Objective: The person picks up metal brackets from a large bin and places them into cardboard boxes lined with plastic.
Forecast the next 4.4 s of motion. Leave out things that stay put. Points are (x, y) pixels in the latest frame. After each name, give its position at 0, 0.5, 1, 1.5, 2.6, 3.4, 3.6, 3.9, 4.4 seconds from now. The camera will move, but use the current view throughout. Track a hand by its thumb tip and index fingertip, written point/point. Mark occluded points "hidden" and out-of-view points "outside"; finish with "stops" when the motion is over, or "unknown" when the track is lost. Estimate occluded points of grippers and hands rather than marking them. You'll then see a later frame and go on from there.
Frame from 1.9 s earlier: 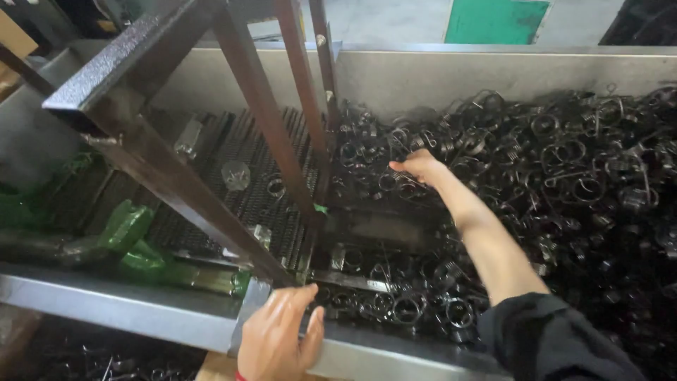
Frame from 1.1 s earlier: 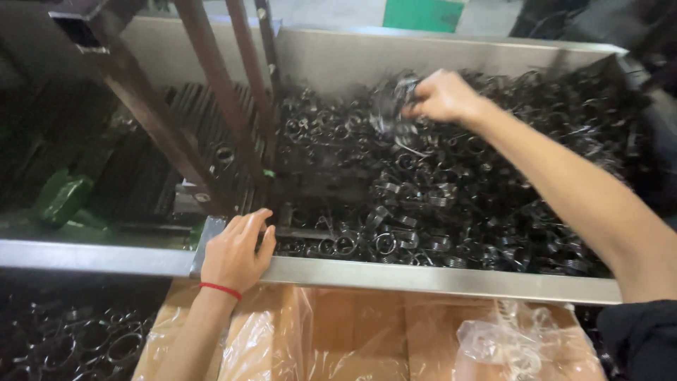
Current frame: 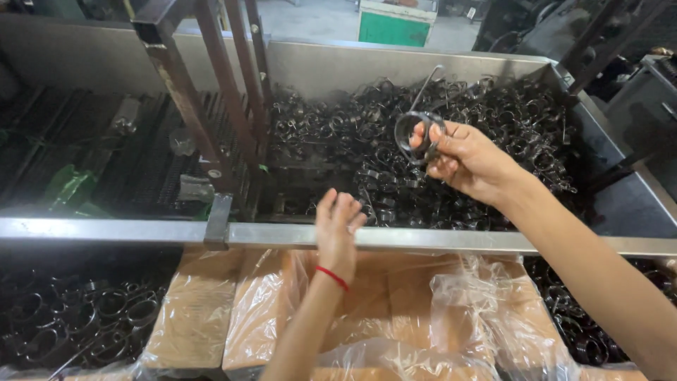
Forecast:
black coiled metal spring: (419, 134) (329, 296) (316, 299) (308, 314) stops
black coiled metal spring: hidden hidden hidden hidden hidden hidden hidden (312, 175) (319, 155)
left hand: (343, 195)/(332, 192) (274, 190)/(260, 182) (281, 188)/(265, 191) (282, 189)/(267, 195) (264, 193)/(267, 212) (266, 198)/(267, 220) stops
right hand: (424, 126)/(413, 134) (350, 301)/(356, 305) (348, 300)/(351, 306) (322, 324)/(330, 326) (338, 161)/(329, 160) (306, 130)/(308, 140) (305, 170)/(306, 168) (323, 181)/(308, 181) (322, 165)/(324, 156)

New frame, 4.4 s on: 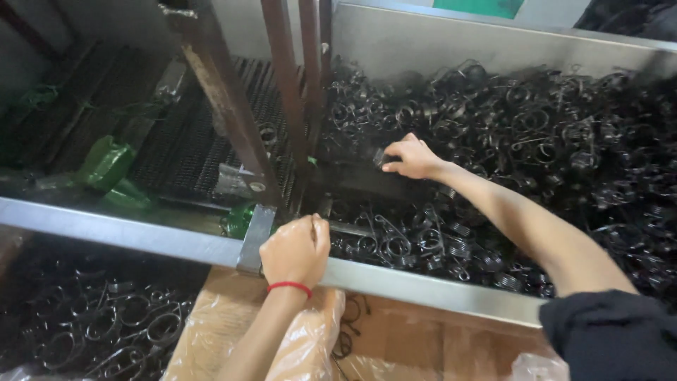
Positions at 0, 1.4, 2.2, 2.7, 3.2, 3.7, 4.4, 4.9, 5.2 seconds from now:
black coiled metal spring: (381, 159) outside outside outside outside outside outside outside (347, 374)
right hand: (382, 170)/(386, 158) outside outside (359, 377)/(372, 363) (401, 356)/(376, 351) outside outside outside outside

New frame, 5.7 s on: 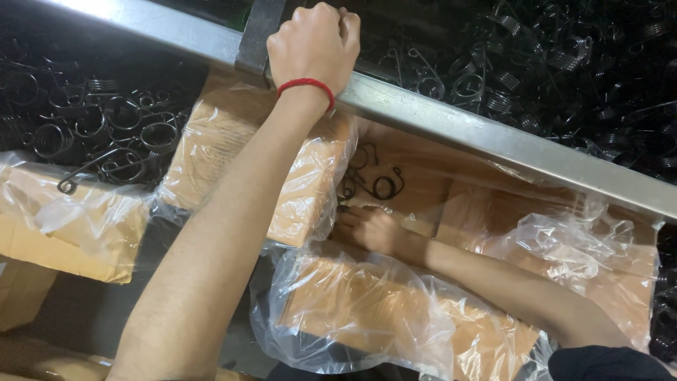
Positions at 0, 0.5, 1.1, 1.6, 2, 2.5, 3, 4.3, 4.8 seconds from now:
black coiled metal spring: (385, 186) (388, 188) (351, 233) stops
left hand: (344, 11)/(331, 49) (345, 11)/(331, 44) (344, 14)/(338, 38) (350, 7)/(337, 41) (359, 2)/(342, 33) (349, 15)/(337, 57) (341, 55)/(327, 83) (355, 14)/(337, 51) (355, 14)/(342, 46)
right hand: (351, 230)/(344, 226) (397, 199)/(391, 190) (372, 235)/(383, 253) (348, 248)/(330, 226) (506, 87)/(502, 84) outside outside outside (559, 12)/(558, 11)

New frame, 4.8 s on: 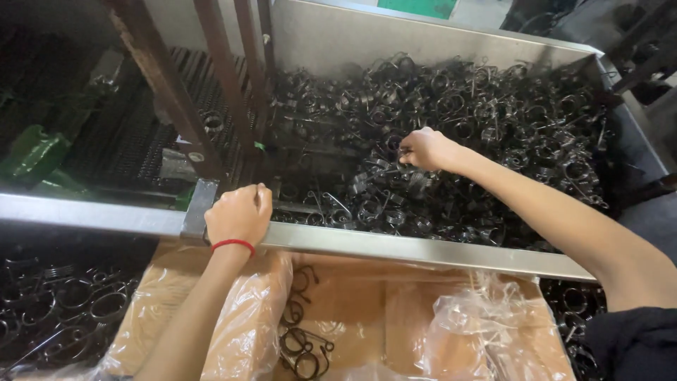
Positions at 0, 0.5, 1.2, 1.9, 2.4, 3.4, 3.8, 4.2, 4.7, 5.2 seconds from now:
black coiled metal spring: (397, 148) (451, 103) (442, 239) (378, 333) (376, 305) (371, 299) (363, 280) (357, 291) stops
black coiled metal spring: hidden hidden (372, 285) (330, 283) stops
right hand: (402, 160)/(403, 159) (449, 98)/(443, 87) (440, 235)/(426, 226) (383, 326)/(386, 321) (368, 297)/(375, 287) (393, 317)/(390, 309) (368, 287)/(369, 290) (364, 245)/(355, 243) (331, 182)/(334, 181) (356, 123)/(372, 129)

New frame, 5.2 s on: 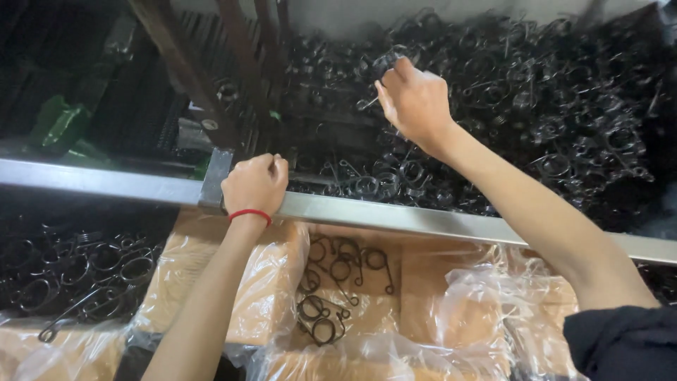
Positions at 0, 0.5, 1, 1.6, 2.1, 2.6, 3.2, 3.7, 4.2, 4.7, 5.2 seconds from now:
black coiled metal spring: (389, 69) (380, 291) (377, 284) stops
black coiled metal spring: hidden hidden hidden (339, 138) (364, 187) (357, 124) (383, 87) (408, 92) (392, 289) (384, 310) (364, 314)
left hand: (275, 159)/(273, 186) (281, 162)/(277, 175) (281, 162)/(277, 176) (279, 164)/(276, 181) (278, 163)/(274, 182) (279, 164)/(277, 181) (279, 164)/(277, 179) (303, 168)/(302, 166) (296, 155)/(290, 174) (301, 154)/(293, 178) (303, 160)/(295, 176)
right hand: (377, 85)/(394, 91) (386, 306)/(389, 303) (358, 268)/(364, 272) (349, 126)/(353, 126) (364, 185)/(369, 188) (367, 128)/(370, 128) (404, 112)/(406, 94) (412, 92)/(410, 101) (398, 290)/(404, 300) (384, 308)/(385, 302) (369, 337)/(363, 321)

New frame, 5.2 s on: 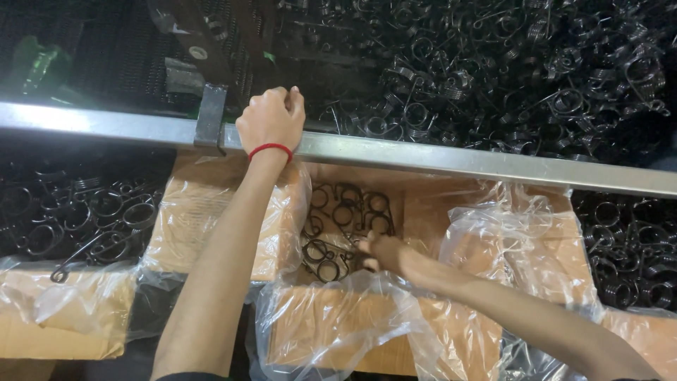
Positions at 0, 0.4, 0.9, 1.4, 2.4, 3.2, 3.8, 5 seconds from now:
black coiled metal spring: hidden hidden hidden hidden hidden hidden (374, 108) (434, 53)
right hand: (370, 274)/(364, 260) (385, 326)/(366, 289) (410, 238)/(413, 246) (373, 225)/(357, 222) (381, 70)/(385, 53) (393, 116)/(371, 93) (379, 100)/(374, 94) (434, 60)/(437, 19)

